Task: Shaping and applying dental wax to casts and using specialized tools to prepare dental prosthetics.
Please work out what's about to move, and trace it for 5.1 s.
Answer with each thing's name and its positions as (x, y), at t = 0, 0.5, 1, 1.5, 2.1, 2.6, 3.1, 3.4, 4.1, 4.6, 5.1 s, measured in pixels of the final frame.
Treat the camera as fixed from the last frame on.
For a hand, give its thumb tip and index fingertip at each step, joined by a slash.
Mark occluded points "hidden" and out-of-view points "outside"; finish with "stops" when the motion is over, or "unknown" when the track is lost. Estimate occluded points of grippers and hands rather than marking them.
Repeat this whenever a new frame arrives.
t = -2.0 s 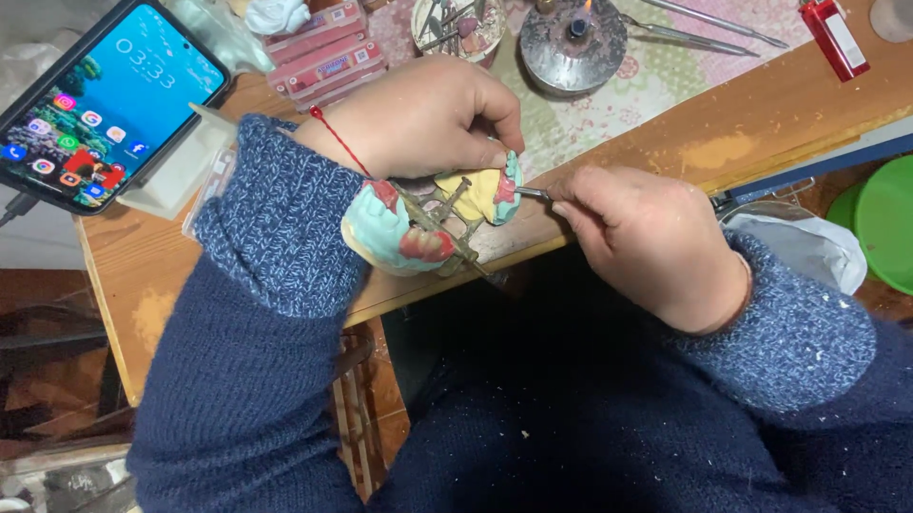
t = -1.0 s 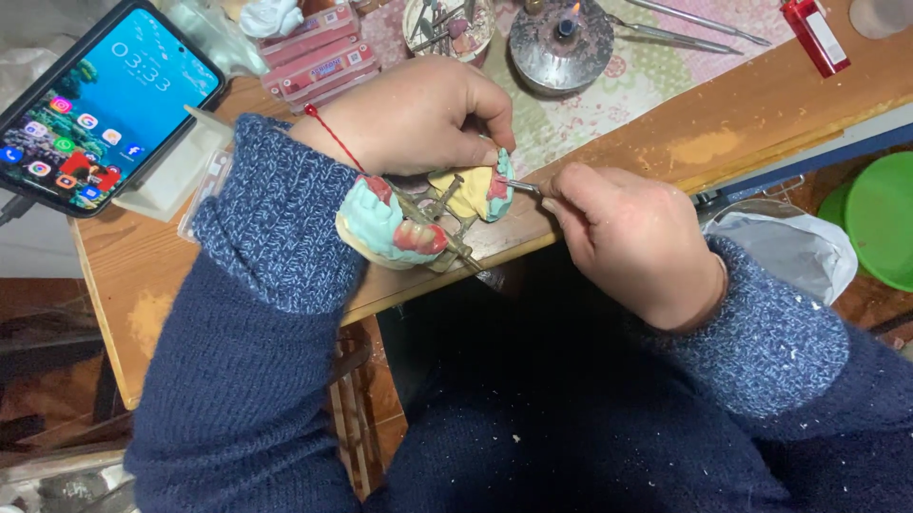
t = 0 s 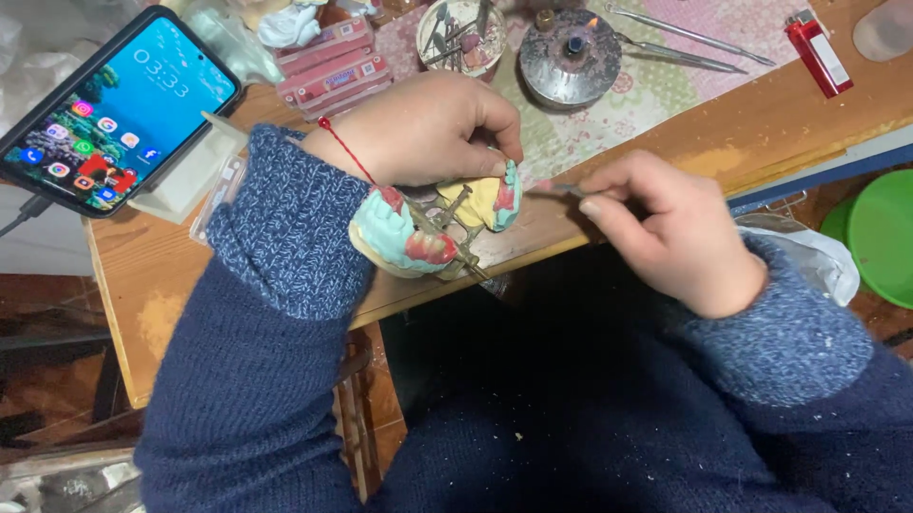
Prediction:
metal wax knife: (568, 190) (706, 142) (581, 198) (525, 200) (517, 204) (516, 204) (515, 204) (515, 204) (515, 203) (514, 205) (520, 200)
pink wax scrap: (541, 187) (644, 147) stops
right hand: (587, 207)/(594, 193) (720, 155)/(716, 132) (601, 205)/(597, 191) (513, 229)/(547, 216) (513, 225)/(534, 231) (506, 220)/(540, 242) (501, 221)/(548, 239) (504, 222)/(541, 233) (504, 227)/(534, 223) (507, 226)/(542, 221) (512, 227)/(549, 227)

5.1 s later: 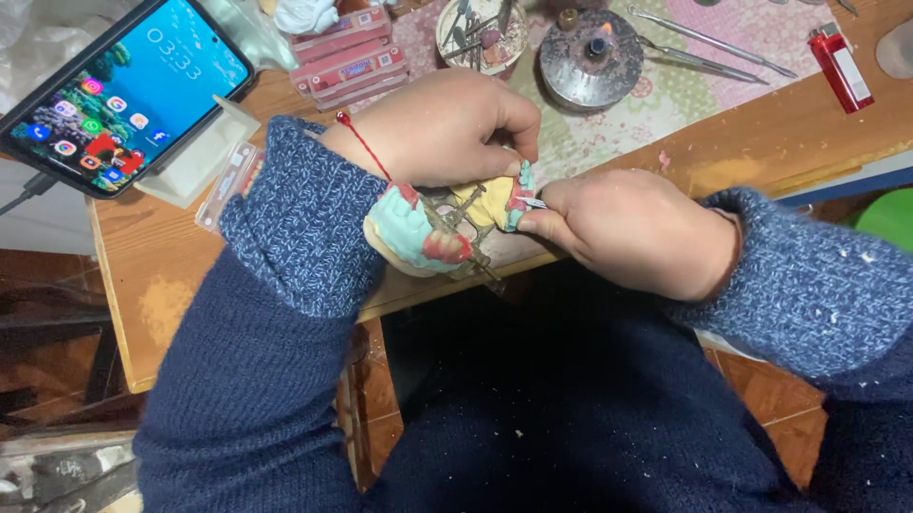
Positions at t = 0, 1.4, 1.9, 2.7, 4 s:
metal wax knife: (536, 202) (539, 196) (540, 192) (707, 142) (681, 112)
left hand: (515, 171)/(522, 154) (511, 168)/(520, 153) (507, 170)/(516, 153) (504, 168)/(516, 156) (367, 221)/(354, 134)
right hand: (527, 228)/(563, 232) (526, 223)/(570, 222) (531, 224)/(563, 193) (577, 192)/(586, 179) (585, 209)/(586, 195)

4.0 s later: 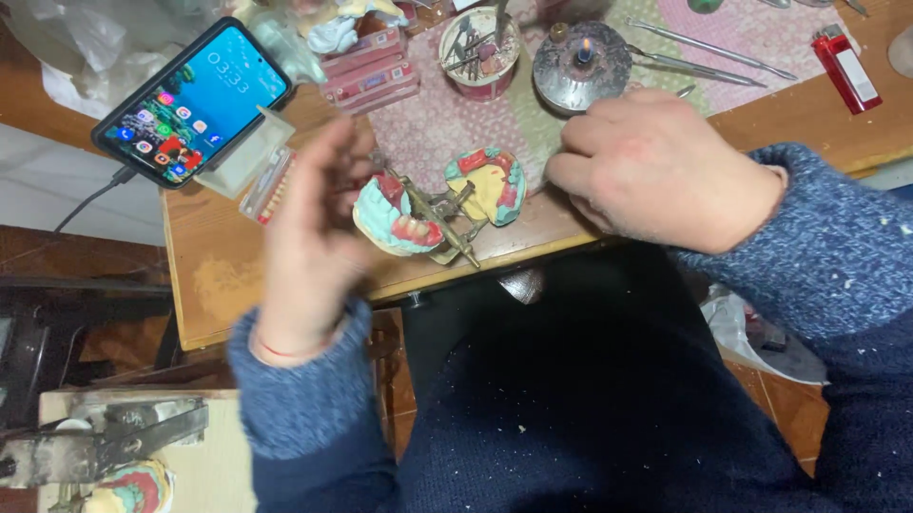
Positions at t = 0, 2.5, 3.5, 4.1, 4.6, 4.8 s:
metal articulator with teal and yellow dental casts: (437, 207) hidden (414, 200) stops
metal wax knife: (683, 93) (726, 135) stops
waste bin with white liner: (759, 331) (847, 334) (710, 375) stops
clear and red case with a full row of denture teeth: (268, 185) (268, 185) (268, 185) (268, 185) (259, 252) (266, 279)
clear and red case with a partial row of denture teeth: hidden hidden (353, 214) (353, 214) (332, 201) (317, 192)
right hand: (579, 193)/(579, 180) (889, 305)/(891, 308) (744, 325)/(723, 308) (553, 386)/(526, 374) (313, 363)/(298, 262) (305, 362)/(272, 261)

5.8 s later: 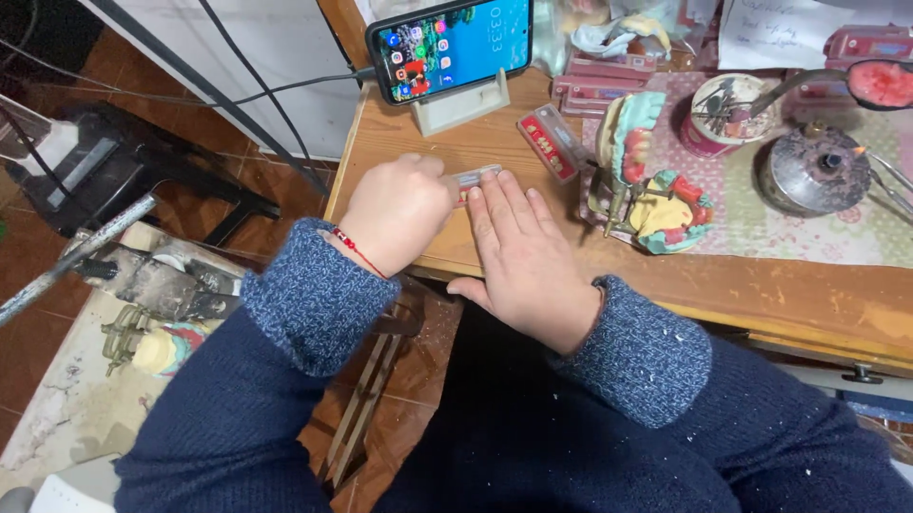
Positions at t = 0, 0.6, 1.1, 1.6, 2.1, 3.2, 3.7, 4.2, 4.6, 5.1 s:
clear and red case with a full row of denture teeth: (474, 184) (464, 146) stops
small artificial tooth: hidden hidden (439, 372) hidden hidden hidden hidden (280, 456) (290, 450) (268, 469)
corded rotary handpiece with pink bur: (174, 439) (174, 439) (174, 439) (174, 439) (131, 444) (306, 389) (324, 416) (333, 419) (338, 408) (313, 430)
left hand: (445, 204)/(439, 202) (451, 207)/(448, 195) (425, 399)/(420, 381) (363, 467)/(365, 453) (175, 442)/(177, 440) (140, 476)/(146, 472) (153, 467)/(154, 459) (281, 461)/(269, 452) (291, 458)/(282, 448) (275, 472)/(259, 470)
right hand: (452, 291)/(477, 190) (470, 272)/(487, 204) (456, 362)/(442, 362) (407, 411)/(405, 415) (518, 289)/(512, 277) (278, 374)/(280, 389) (290, 409)/(311, 430) (295, 439)/(307, 449) (307, 432)/(319, 436) (297, 459)/(302, 436)

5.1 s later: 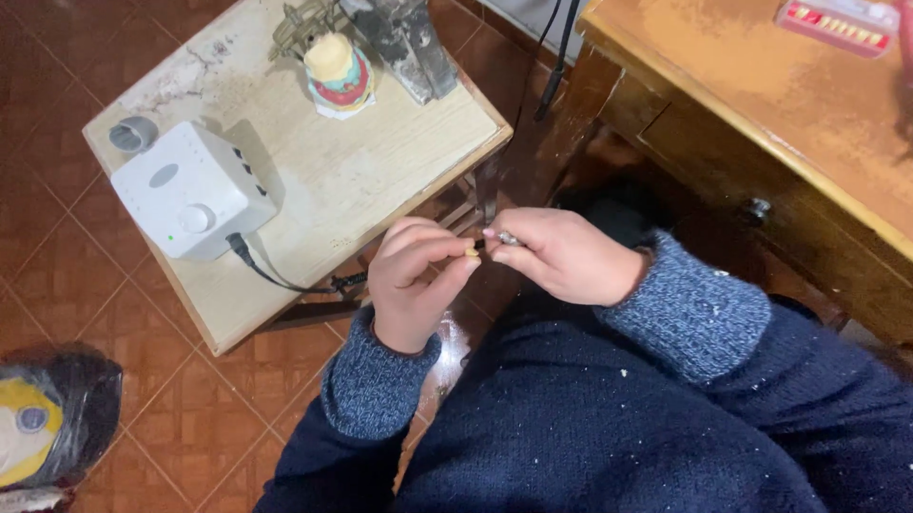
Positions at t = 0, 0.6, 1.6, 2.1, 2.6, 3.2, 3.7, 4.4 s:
left hand: (474, 258)/(464, 247) (489, 259)/(483, 247) stops
right hand: (494, 258)/(497, 242) (492, 279)/(522, 262) (496, 270)/(527, 258) (495, 270)/(529, 255) (490, 269)/(524, 252) (490, 270)/(522, 251) (487, 267)/(507, 262) (490, 267)/(521, 259)

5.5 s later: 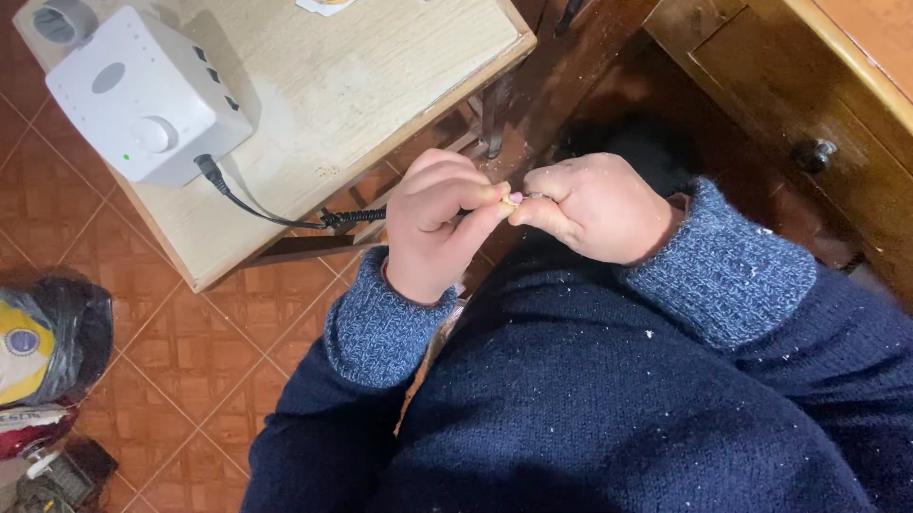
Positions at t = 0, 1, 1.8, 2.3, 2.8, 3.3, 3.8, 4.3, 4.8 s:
corded rotary handpiece with pink bur: (538, 197) (543, 191) (543, 192) (544, 193) (542, 194) (543, 191) (539, 194) (538, 194) (575, 171)
right hand: (512, 218)/(534, 210) (516, 219)/(549, 199) (514, 218)/(551, 199) (516, 220)/(547, 205) (516, 213)/(552, 204) (513, 211)/(542, 204) (511, 213)/(535, 208) (516, 212)/(544, 207) (531, 188)/(531, 192)

